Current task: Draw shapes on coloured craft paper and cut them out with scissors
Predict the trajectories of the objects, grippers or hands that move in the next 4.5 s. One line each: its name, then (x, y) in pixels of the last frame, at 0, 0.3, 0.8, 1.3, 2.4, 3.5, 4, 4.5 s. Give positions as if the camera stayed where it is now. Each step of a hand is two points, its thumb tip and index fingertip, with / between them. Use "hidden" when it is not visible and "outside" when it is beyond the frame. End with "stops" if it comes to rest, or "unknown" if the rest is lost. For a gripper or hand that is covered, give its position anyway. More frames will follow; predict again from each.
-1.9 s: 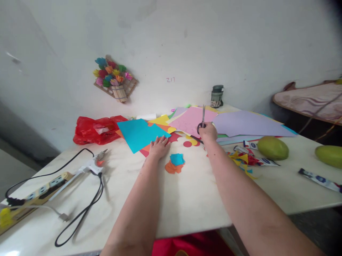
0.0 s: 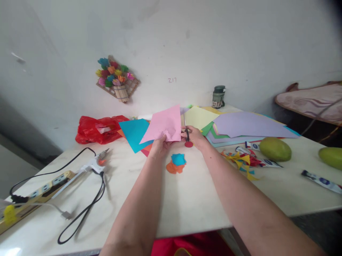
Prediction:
black-handled scissors: (187, 131) (193, 127) (187, 128) (181, 134) (178, 141) (179, 142) stops
pink paper sheet: (165, 126) (171, 127) (168, 130) (151, 130) (160, 130) (162, 130) (164, 132) (166, 132)
left hand: (166, 134)/(165, 128) (170, 136)/(169, 130) (161, 131)/(160, 127) (154, 130)/(155, 126) (156, 134)/(157, 131) (154, 133)/(155, 129) (154, 133)/(155, 129) unknown
right hand: (180, 134)/(181, 128) (186, 129)/(190, 126) (181, 130)/(185, 129) (177, 133)/(179, 140) (176, 141)/(177, 145) (179, 144)/(184, 145) (180, 144)/(187, 145) (180, 147)/(185, 147)

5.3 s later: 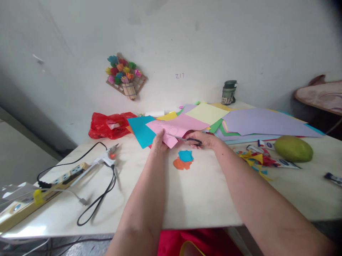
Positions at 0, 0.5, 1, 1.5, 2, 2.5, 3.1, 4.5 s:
right hand: (185, 142)/(189, 143) (186, 143)/(188, 144) (186, 142)/(191, 142) (184, 139)/(190, 141) (184, 137)/(188, 141) (184, 136)/(188, 140) (185, 134)/(189, 137) (184, 139)/(188, 141)

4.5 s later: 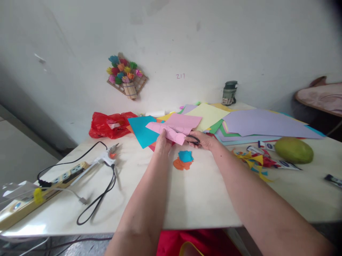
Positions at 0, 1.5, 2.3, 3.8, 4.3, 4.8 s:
pink paper sheet: (176, 126) (180, 128) (175, 126) (183, 126) stops

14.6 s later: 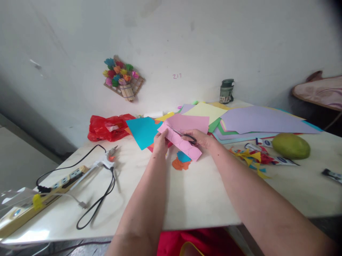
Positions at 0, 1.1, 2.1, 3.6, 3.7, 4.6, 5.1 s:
pink paper strip with drawn shapes: hidden hidden (179, 144) (176, 146) (174, 145) (168, 145) (165, 146)
left hand: (169, 129)/(168, 128) (170, 130)/(169, 129) (171, 132)/(172, 132) (172, 130)/(172, 132) (172, 130)/(171, 132) (173, 132)/(174, 135) (170, 134)/(171, 137)

